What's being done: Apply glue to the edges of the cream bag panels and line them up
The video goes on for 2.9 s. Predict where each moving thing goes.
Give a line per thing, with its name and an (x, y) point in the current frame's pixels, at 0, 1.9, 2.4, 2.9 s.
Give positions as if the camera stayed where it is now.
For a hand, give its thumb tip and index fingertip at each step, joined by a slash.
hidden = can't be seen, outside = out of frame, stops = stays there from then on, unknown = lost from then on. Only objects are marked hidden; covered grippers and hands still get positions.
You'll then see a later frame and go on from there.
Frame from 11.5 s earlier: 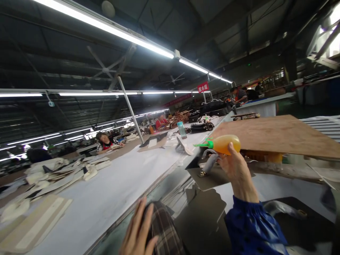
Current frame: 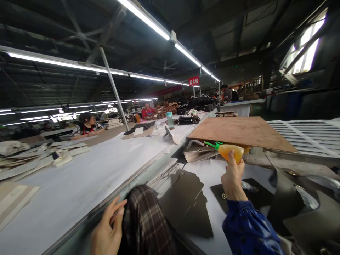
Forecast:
orange glue bottle with green nozzle: (230, 152) hidden (167, 134) (164, 145)
olive and cream bag panel with handle: (249, 196) hidden (156, 177) (143, 192)
left hand: (123, 207)/(120, 197) (133, 213)/(142, 204) (139, 189)/(146, 173) (100, 219)/(110, 203)

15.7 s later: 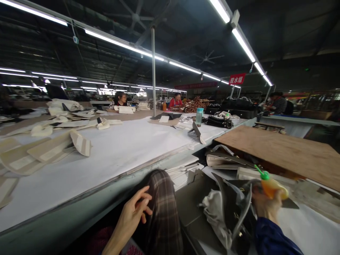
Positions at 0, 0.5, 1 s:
orange glue bottle with green nozzle: (273, 188) (282, 181) (302, 164)
olive and cream bag panel with handle: (238, 209) (232, 207) (240, 200)
left hand: (149, 196)/(148, 188) (146, 195)/(145, 186) (188, 191)/(186, 179)
right hand: (282, 188)/(274, 183) (294, 183)/(277, 174) (333, 166)/(289, 151)

